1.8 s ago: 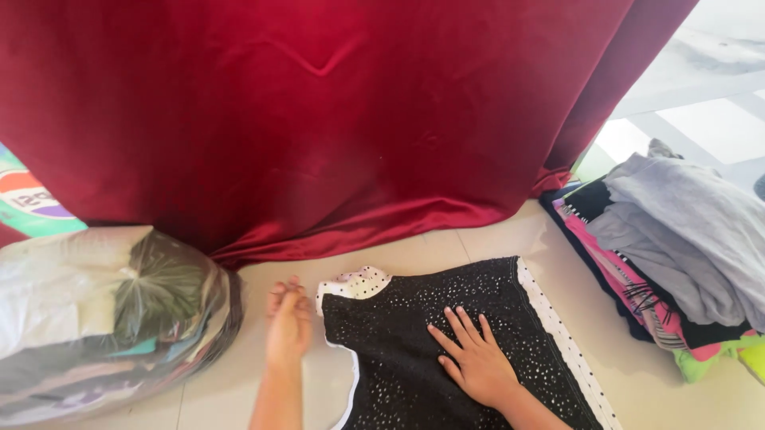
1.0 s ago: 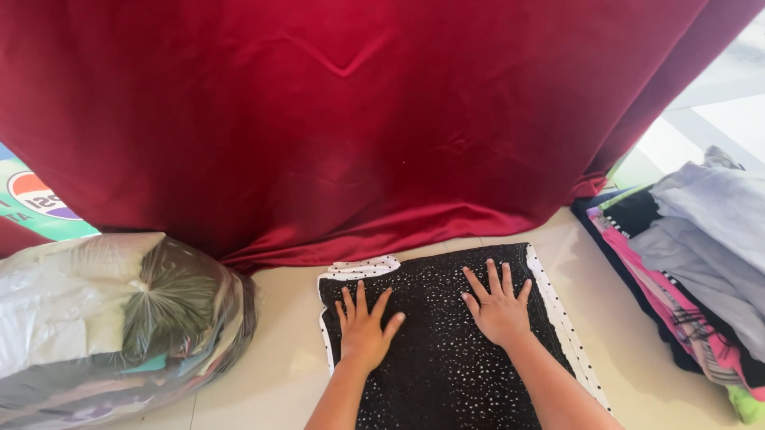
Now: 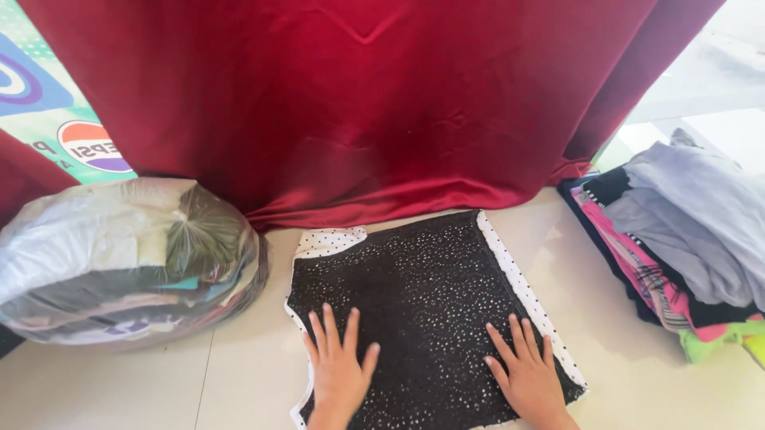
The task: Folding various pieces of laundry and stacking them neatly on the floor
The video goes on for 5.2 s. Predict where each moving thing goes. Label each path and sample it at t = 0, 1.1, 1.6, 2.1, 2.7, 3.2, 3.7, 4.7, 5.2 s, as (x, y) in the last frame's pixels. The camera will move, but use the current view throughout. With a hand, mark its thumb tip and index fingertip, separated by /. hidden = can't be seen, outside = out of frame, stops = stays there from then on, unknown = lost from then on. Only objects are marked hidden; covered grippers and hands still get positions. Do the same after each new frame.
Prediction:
white polka-dot shirt with black lace back: (418, 322) (405, 335) (412, 330) (409, 312) (409, 308) (417, 317) (420, 324) (420, 333) (420, 334)
left hand: (371, 347)/(349, 313) outside/(371, 414) outside/(331, 422) (324, 322)/(326, 315) (346, 326)/(345, 311) (382, 361)/(339, 320) (322, 352)/(322, 314) (337, 371)/(335, 369) (379, 363)/(355, 330)
right hand: (488, 360)/(491, 325) (533, 417)/(525, 402) (548, 395)/(536, 393) (514, 308)/(500, 304) (481, 310)/(480, 275) (471, 347)/(478, 310) (419, 358)/(418, 322) (401, 366)/(383, 347) (466, 352)/(470, 318)

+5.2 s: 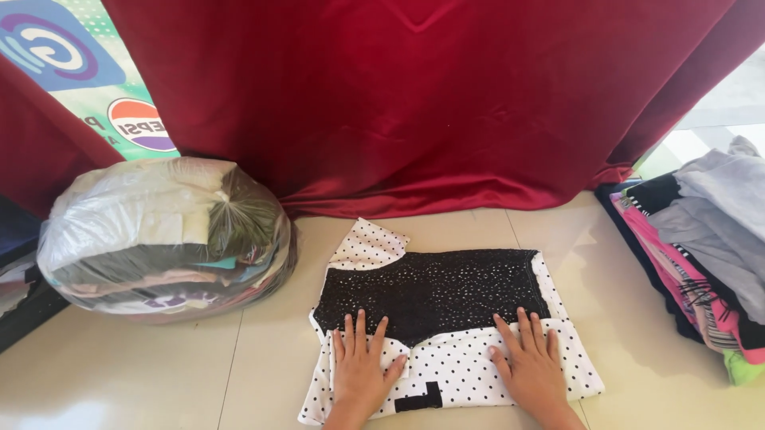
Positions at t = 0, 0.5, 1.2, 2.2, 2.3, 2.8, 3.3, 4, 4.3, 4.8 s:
white polka-dot shirt with black lace back: (445, 328) (438, 323) (447, 327) (456, 356) (458, 359) (455, 349) (445, 360) (443, 373) (408, 383) (377, 381)
left hand: (404, 354)/(380, 319) (349, 266)/(340, 252) (343, 280)/(344, 268) (354, 372)/(354, 360) (353, 359)/(353, 351) (403, 342)/(392, 309) (416, 357)/(405, 321) (396, 392)/(387, 353) (380, 410)/(365, 362) (381, 406)/(369, 362)
right hand: (493, 350)/(499, 316) (524, 270)/(527, 250) (536, 281)/(529, 267) (416, 394)/(399, 344) (399, 381)/(385, 338) (403, 336)/(402, 300) (549, 333)/(561, 309) (560, 338)/(553, 341) (470, 340)/(497, 288) (428, 384)/(427, 352)

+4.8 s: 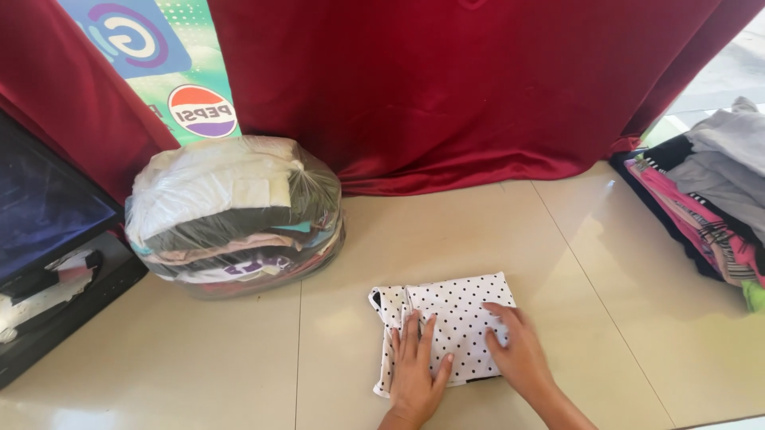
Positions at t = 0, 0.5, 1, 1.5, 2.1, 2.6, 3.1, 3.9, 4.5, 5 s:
white polka-dot shirt with black lace back: (448, 328) (439, 334) (541, 367) (721, 315) outside outside outside outside stops
left hand: (449, 355)/(433, 317) (485, 416)/(481, 343) (553, 355)/(528, 364) (670, 347)/(670, 369) (658, 217)/(691, 211) (662, 138)/(676, 150) (745, 146)/(700, 132) (672, 350)/(645, 297) outside outside
right hand: (489, 335)/(485, 306) (505, 348)/(516, 327) (571, 391)/(559, 344) (757, 317)/(706, 307) outside outside outside outside outside outside

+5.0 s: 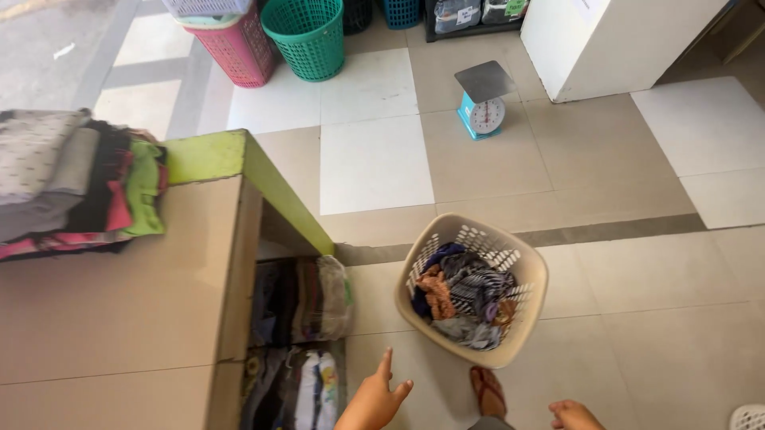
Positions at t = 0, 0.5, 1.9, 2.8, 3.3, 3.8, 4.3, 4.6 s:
black-and-white zigzag top with purple trim: (478, 287) (478, 287) (478, 343) (302, 429) outside outside (112, 423) (102, 429)
left hand: (406, 382)/(387, 352) (477, 385)/(463, 357) (469, 333)/(481, 341) outside outside outside outside outside
right hand: (559, 409)/(550, 409) (573, 350)/(562, 349) (503, 388)/(490, 387) (361, 334)/(350, 322) outside outside (134, 365)/(100, 361) (128, 365)/(95, 363)

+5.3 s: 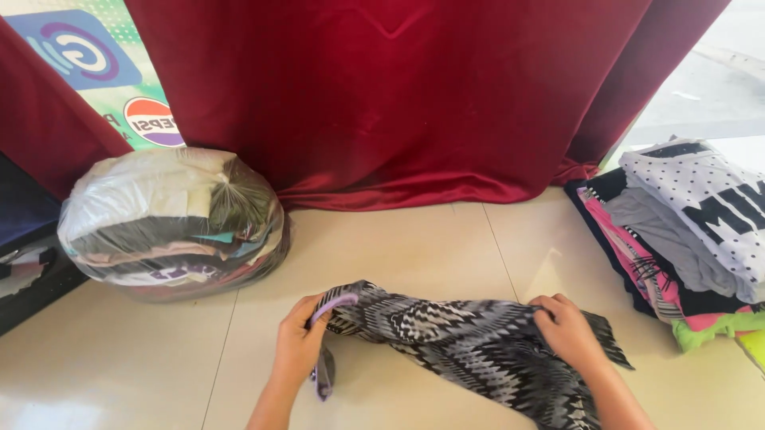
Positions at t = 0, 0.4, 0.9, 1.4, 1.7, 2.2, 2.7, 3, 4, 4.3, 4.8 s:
black-and-white zigzag top with purple trim: (460, 340) (446, 307) (435, 294) (436, 294) (443, 289) (445, 296) (436, 277) (434, 272) (435, 251) (447, 250) (443, 264)
left hand: (327, 316)/(332, 298) (317, 251)/(311, 236) (392, 315)/(371, 285) (412, 329)/(411, 316) (438, 357)/(416, 302) (412, 333)/(407, 312) (397, 298)/(399, 298) (387, 310)/(386, 280) (429, 315)/(415, 281) (395, 288)/(409, 272) (345, 254)/(349, 248)
right hand: (541, 312)/(531, 308) (550, 238)/(546, 224) (456, 302)/(462, 273) (454, 305)/(453, 280) (428, 338)/(420, 304) (477, 314)/(479, 286) (469, 357)/(463, 321) (549, 321)/(526, 292) (524, 221)/(496, 209) (565, 223)/(539, 213) (579, 279)/(563, 278)

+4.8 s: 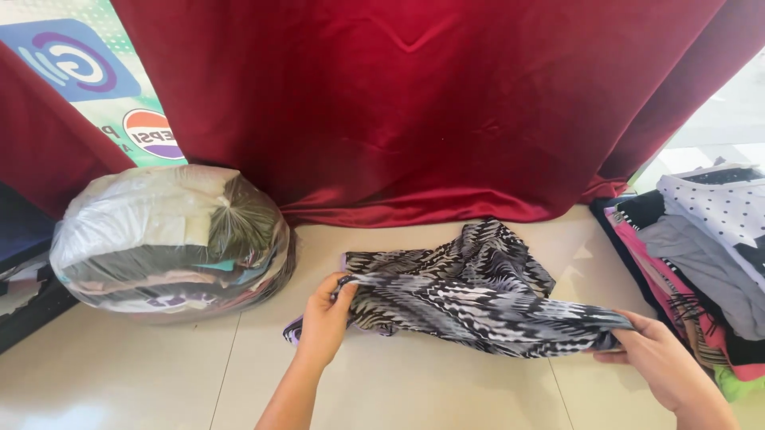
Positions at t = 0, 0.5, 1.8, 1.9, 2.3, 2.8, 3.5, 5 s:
black-and-white zigzag top with purple trim: (460, 301) (450, 319) (450, 321) (449, 326) (440, 324) (445, 316) (491, 170) (451, 322)
left hand: (353, 289)/(357, 281) (341, 310)/(338, 295) (339, 317)/(333, 308) (340, 327)/(336, 315) (338, 328)/(353, 321) (347, 381)/(354, 360) (310, 201)/(312, 152) (385, 369)/(361, 329)
right hand: (614, 324)/(594, 320) (590, 337)/(596, 311) (622, 346)/(628, 332) (588, 359)/(591, 333) (541, 367)/(535, 349) (602, 358)/(601, 349) (711, 191)/(713, 181) (508, 365)/(522, 330)

